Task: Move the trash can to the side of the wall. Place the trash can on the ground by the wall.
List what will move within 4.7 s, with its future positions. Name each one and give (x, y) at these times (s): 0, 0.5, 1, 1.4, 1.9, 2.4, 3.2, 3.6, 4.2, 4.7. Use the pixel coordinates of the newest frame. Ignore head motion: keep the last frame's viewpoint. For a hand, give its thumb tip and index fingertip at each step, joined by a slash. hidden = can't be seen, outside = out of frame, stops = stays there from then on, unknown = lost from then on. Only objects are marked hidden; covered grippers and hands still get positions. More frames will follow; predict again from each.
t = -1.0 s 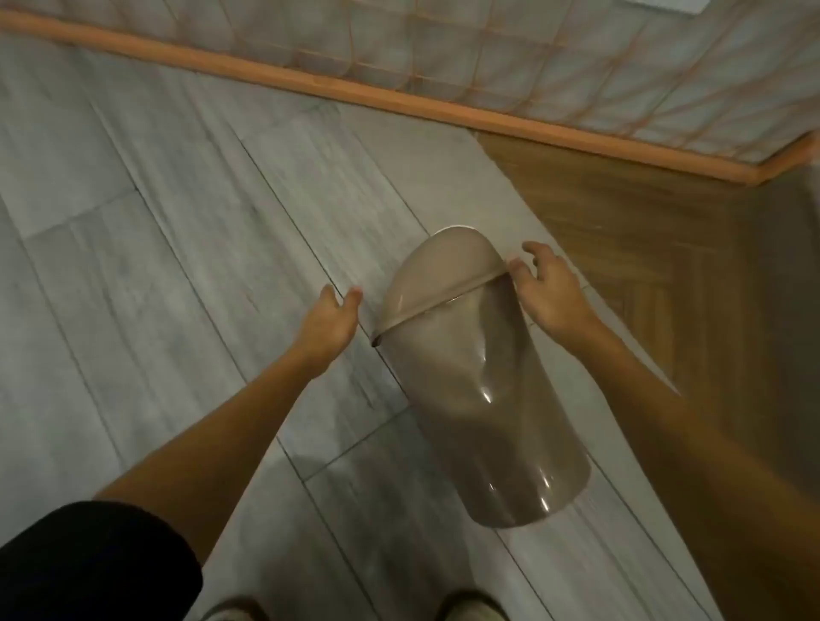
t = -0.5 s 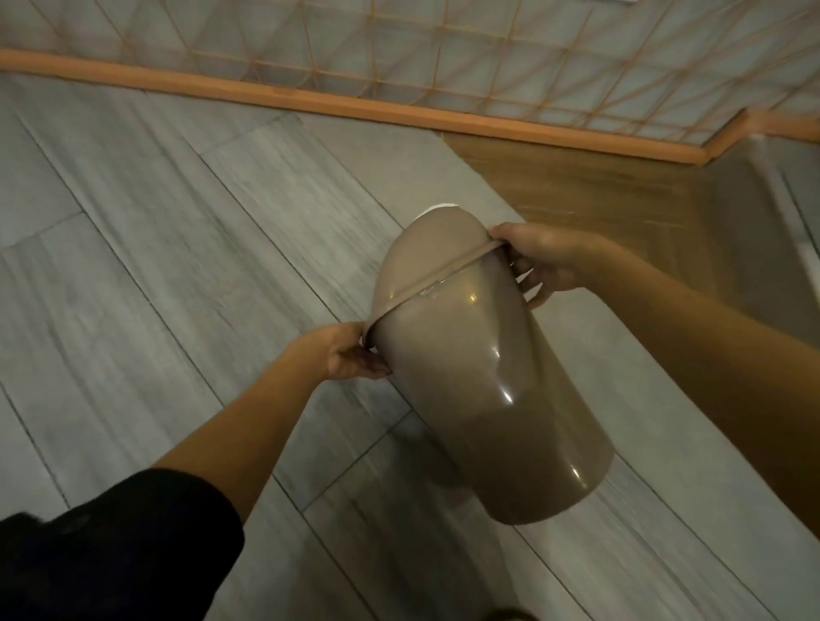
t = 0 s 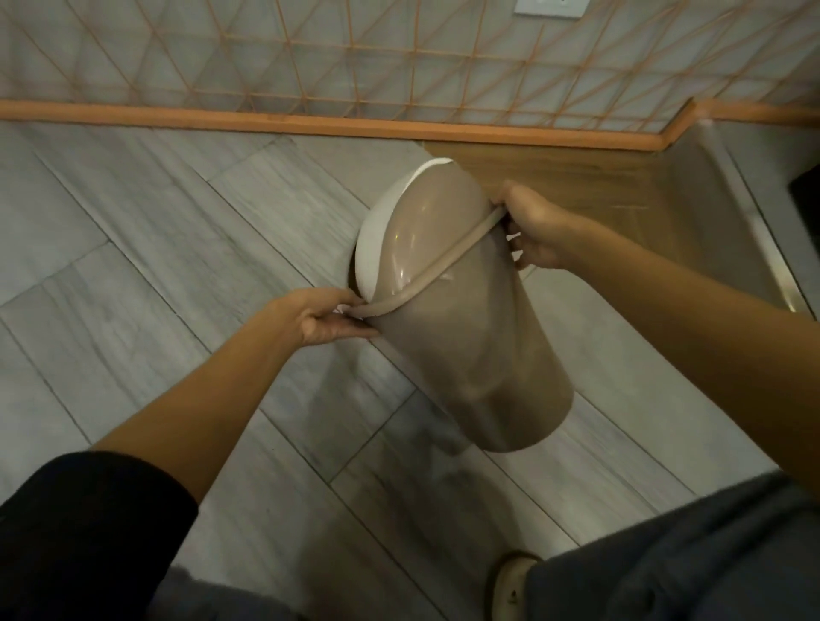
brown trash can with white swing lid: (455, 305) (424, 255) (419, 246) (414, 247) (416, 247) (428, 247) (428, 143) (417, 105) (404, 71) (406, 58)
left hand: (366, 309)/(373, 310) (351, 283)/(352, 277) (362, 294)/(338, 286) (374, 297)/(357, 292) (376, 310)/(311, 204) (407, 322)/(334, 251) (402, 189)/(360, 143) (400, 138)/(351, 97) (378, 97)/(329, 51) (373, 115)/(323, 33)
right hand: (491, 207)/(477, 224) (524, 200)/(499, 204) (518, 206)/(497, 210) (517, 209)/(491, 212) (535, 253)/(546, 165) (477, 335)/(519, 206) (469, 202)/(485, 119) (457, 138)/(465, 105) (445, 86)/(457, 90) (455, 98)/(477, 60)

